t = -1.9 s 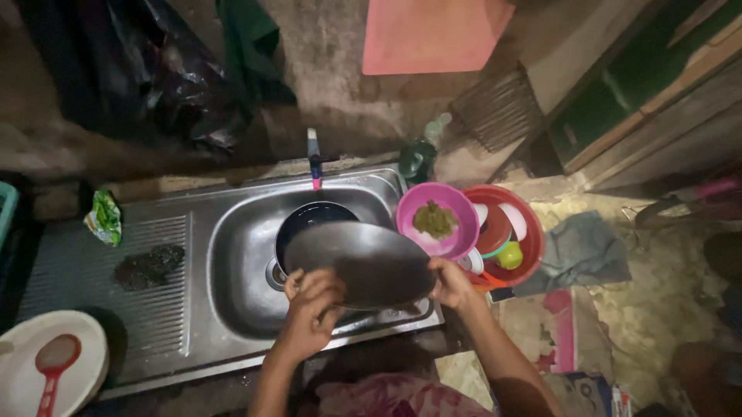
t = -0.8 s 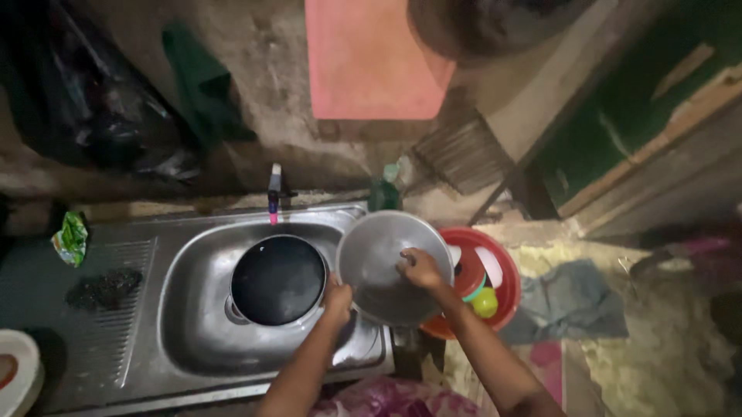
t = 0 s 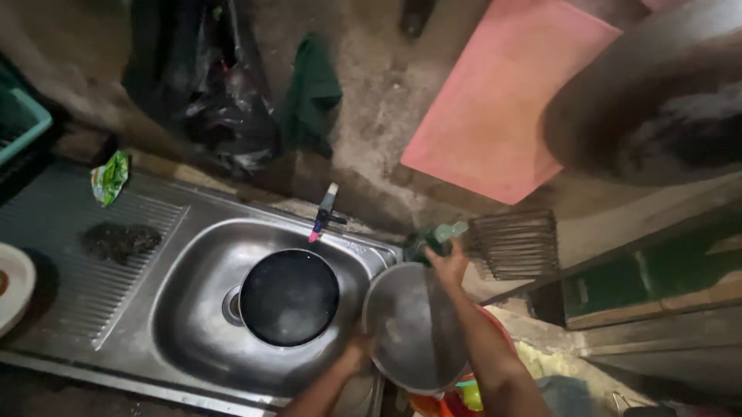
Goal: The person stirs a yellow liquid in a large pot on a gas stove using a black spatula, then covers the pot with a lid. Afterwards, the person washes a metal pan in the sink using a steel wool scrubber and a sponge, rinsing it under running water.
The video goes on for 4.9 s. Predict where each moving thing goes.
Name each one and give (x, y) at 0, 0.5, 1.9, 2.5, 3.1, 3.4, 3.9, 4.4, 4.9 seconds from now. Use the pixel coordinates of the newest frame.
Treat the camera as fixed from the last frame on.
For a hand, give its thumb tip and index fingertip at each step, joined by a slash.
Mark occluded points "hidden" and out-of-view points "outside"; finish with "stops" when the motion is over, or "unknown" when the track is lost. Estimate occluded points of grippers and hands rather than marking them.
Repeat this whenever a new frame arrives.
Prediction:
round metal pan: (415, 327) (406, 334) (406, 334) (406, 334) (423, 336) (418, 327) (420, 324) (382, 316) (348, 324)
green dish soap bottle: (428, 246) (472, 311) (499, 392) (486, 316) (434, 244) (425, 248) (422, 243) stops
left hand: (386, 323)/(381, 311) (408, 308)/(407, 303) (496, 406)/(496, 398) (449, 364)/(438, 321) (380, 333)/(369, 315) (375, 331)/(372, 317) (375, 340)/(374, 325) (325, 355)/(321, 323) (306, 372)/(305, 345)
right hand: (424, 245)/(450, 233) (506, 281)/(510, 265) (464, 347)/(457, 341) (495, 311)/(498, 286) (436, 241)/(455, 222) (426, 245)/(445, 227) (434, 261)/(461, 238) (437, 322)/(434, 325) (447, 310)/(444, 306)

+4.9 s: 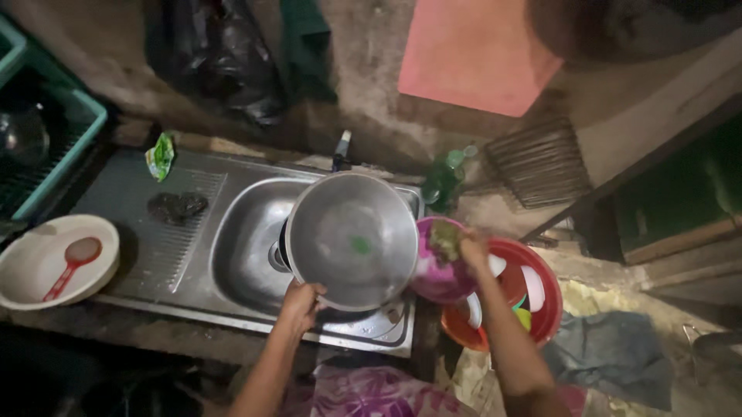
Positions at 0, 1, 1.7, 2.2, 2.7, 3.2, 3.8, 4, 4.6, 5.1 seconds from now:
round metal pan: (352, 241) (325, 247) (310, 242) (300, 237) (284, 229) (282, 230) (271, 201) (282, 201) (266, 202) (280, 211)
yellow-green sponge: (445, 241) (279, 244) (289, 191) (240, 212) (260, 242) (211, 225) (296, 221) (247, 223) (311, 177) (226, 233)
left hand: (324, 288)/(322, 268) (280, 267)/(288, 249) (265, 265)/(269, 245) (253, 259)/(258, 241) (240, 253)/(245, 235) (235, 254)/(238, 231) (243, 237)/(233, 208) (242, 229)/(249, 219) (230, 235)/(231, 217) (209, 226)/(244, 224)
right hand: (456, 231)/(453, 227) (282, 254)/(272, 226) (292, 207)/(286, 175) (247, 224)/(238, 191) (263, 259)/(258, 231) (221, 229)/(202, 202) (290, 224)/(297, 194) (253, 238)/(253, 214) (309, 190)/(308, 169) (221, 255)/(219, 213)

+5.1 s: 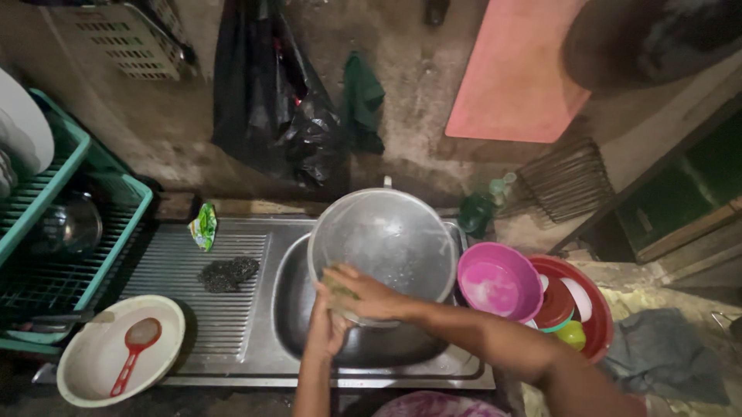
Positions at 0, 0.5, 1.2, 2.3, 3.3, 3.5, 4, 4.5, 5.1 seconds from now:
round metal pan: (383, 255) (386, 270) (360, 266) (378, 285) (357, 283) (347, 281) (370, 294) (352, 276) (357, 261)
yellow-green sponge: (337, 285) (418, 213) (385, 245) (369, 218) (359, 254) (358, 297) (333, 258) (402, 277) (391, 257)
left hand: (318, 282)/(343, 275) (329, 276)/(335, 273) (313, 265)/(324, 260) (337, 275)/(351, 274) (290, 274)/(304, 264) (281, 278)/(296, 267) (324, 282)/(333, 276) (318, 277)/(323, 275) (356, 288)/(351, 279)
right hand: (339, 307)/(327, 267) (409, 240)/(406, 201) (379, 262)/(383, 229) (371, 220)/(367, 200) (357, 262)/(357, 239) (360, 302)/(349, 278) (332, 261)/(324, 243) (400, 248)/(390, 256) (402, 245)/(392, 241)

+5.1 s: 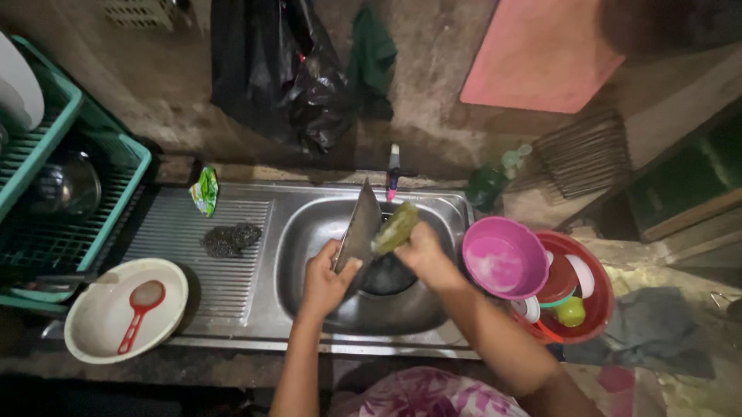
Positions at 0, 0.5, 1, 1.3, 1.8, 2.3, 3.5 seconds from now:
round metal pan: (361, 232) (335, 257) (340, 252) (356, 257) (376, 245) (385, 235) (379, 228)
yellow-green sponge: (395, 228) (489, 247) (477, 244) stops
left hand: (359, 260)/(353, 251) (314, 248)/(319, 248) (300, 257)/(306, 256) (304, 262)/(311, 257) (329, 256)/(335, 250) (342, 244)/(347, 241) (339, 240)/(348, 236)
right hand: (407, 217)/(396, 212) (500, 226)/(486, 223) (488, 221)/(476, 222) (417, 185)/(420, 178) (407, 175)/(405, 162) (411, 173)/(408, 167) (401, 197)/(396, 193)

